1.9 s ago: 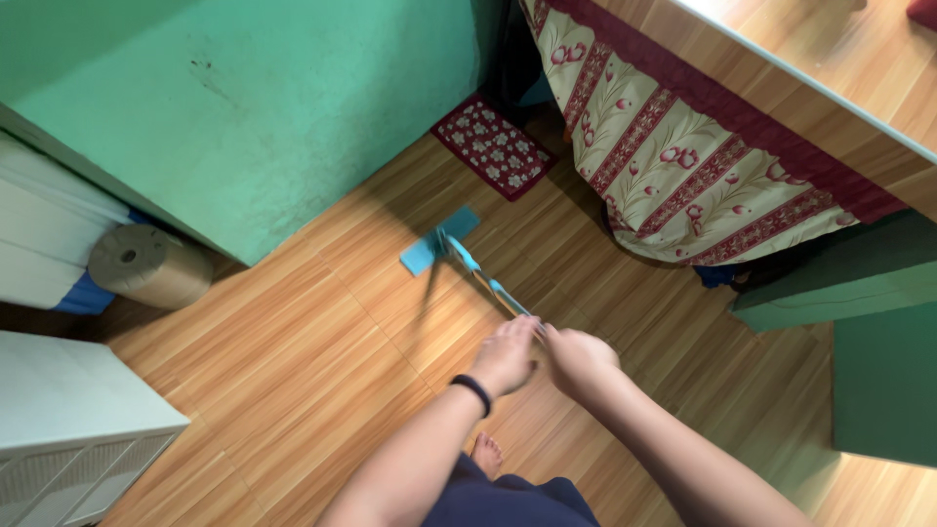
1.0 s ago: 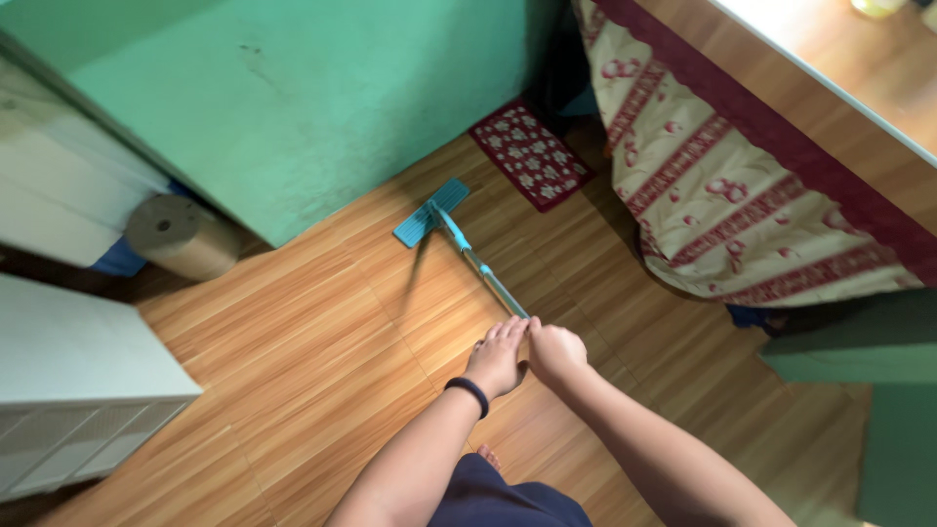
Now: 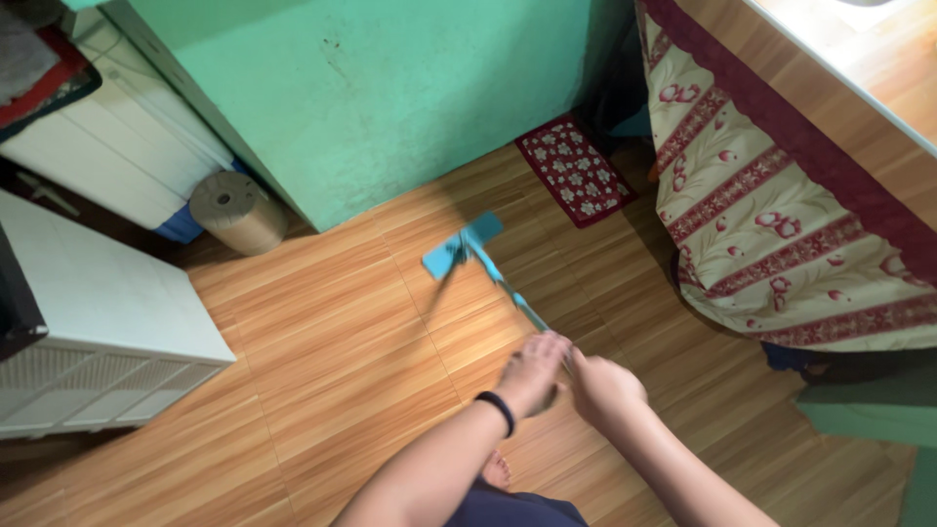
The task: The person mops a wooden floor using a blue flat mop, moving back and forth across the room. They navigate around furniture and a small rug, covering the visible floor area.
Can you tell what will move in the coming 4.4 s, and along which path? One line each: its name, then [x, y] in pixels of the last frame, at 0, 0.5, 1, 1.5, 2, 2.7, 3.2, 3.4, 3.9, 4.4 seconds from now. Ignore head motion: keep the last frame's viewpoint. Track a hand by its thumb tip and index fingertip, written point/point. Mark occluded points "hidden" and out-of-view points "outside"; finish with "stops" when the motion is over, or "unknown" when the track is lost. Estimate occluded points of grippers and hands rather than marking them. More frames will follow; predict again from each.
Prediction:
blue flat mop: [495, 274] [506, 307] [474, 255] [456, 256] [438, 353] [400, 404] [428, 374] [426, 357] [419, 313] [393, 270]
left hand: [559, 386]/[563, 339] [595, 420]/[600, 410] [527, 369]/[521, 321] [476, 391]/[461, 344] [509, 451]/[512, 425] outside/[494, 517] [527, 499]/[524, 493] [521, 473]/[518, 465] [495, 401]/[496, 374] [455, 398]/[437, 347]
right hand: [576, 386]/[578, 358] [612, 445]/[608, 406] [538, 337]/[536, 328] [509, 339]/[509, 331] [507, 458]/[522, 445] outside [516, 525]/[538, 510] [512, 494]/[531, 486] [490, 403]/[504, 393] [443, 347]/[453, 339]

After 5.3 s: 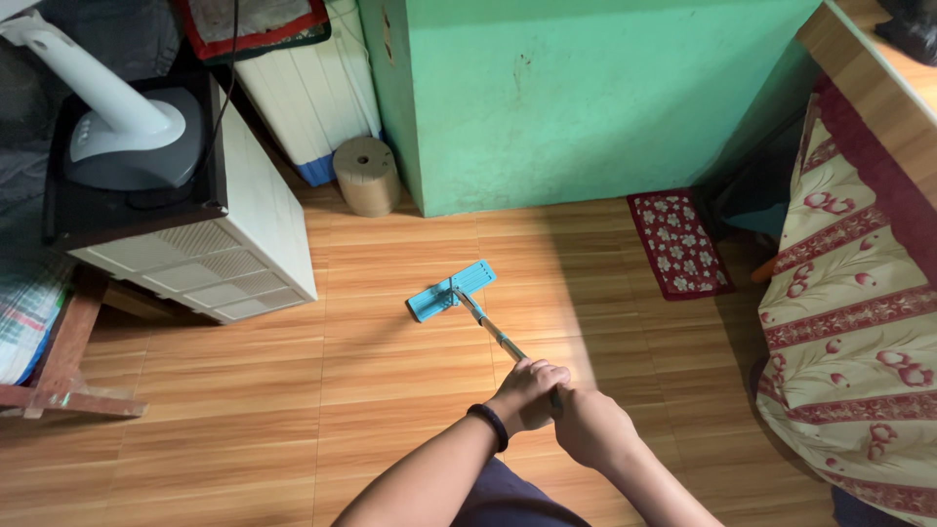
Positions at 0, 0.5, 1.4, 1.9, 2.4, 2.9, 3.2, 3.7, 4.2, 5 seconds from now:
blue flat mop: [482, 318] [463, 282] [437, 289] [403, 365] [385, 324] [428, 394] [452, 413] [468, 420] [512, 461] [475, 434]
left hand: [560, 398]/[559, 393] [515, 365]/[511, 346] [461, 411]/[456, 362] [477, 466]/[479, 466] [414, 435]/[427, 421] [500, 523]/[516, 502] outside/[527, 523] outside/[545, 522] outside outside
right hand: [564, 410]/[565, 413] [510, 370]/[514, 367] [477, 366]/[486, 363] [456, 505]/[466, 487] [414, 439]/[423, 428] outside/[491, 524] outside outside outside outside

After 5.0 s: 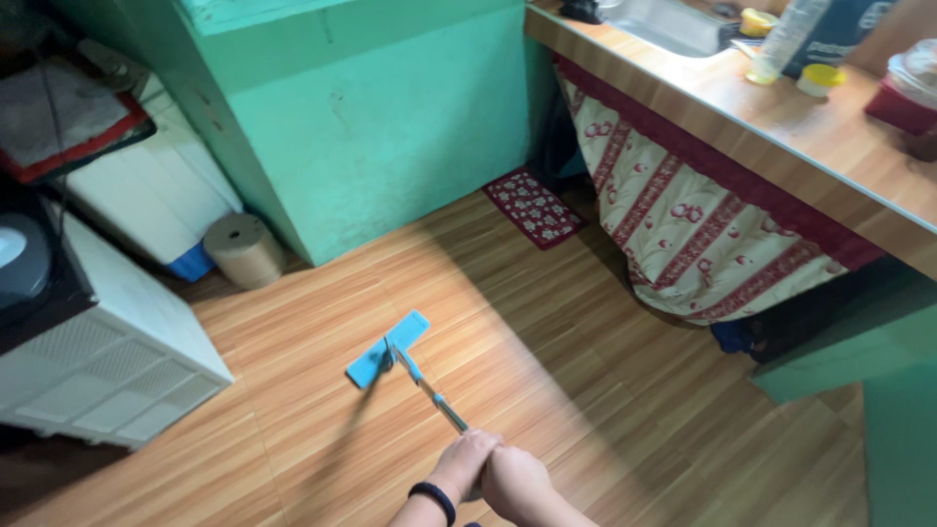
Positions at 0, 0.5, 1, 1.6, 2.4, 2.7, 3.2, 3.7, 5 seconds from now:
blue flat mop: [417, 376] [362, 400] [324, 389] [259, 372] [186, 313] [209, 301] [296, 348] [288, 331] [423, 365]
left hand: [497, 468]/[500, 458] [462, 457]/[467, 453] [425, 417]/[425, 419] [354, 462]/[355, 447] [227, 424]/[209, 381] [226, 401]/[207, 361] [372, 445]/[382, 391] [348, 424]/[352, 390] [464, 476]/[476, 449]
right hand: [489, 469]/[495, 474] [459, 462]/[467, 460] [426, 444]/[434, 446] [355, 453]/[359, 464] [217, 395]/[223, 406] [255, 367]/[257, 363] [385, 422]/[393, 419] [340, 408]/[341, 391] [447, 470]/[456, 451]

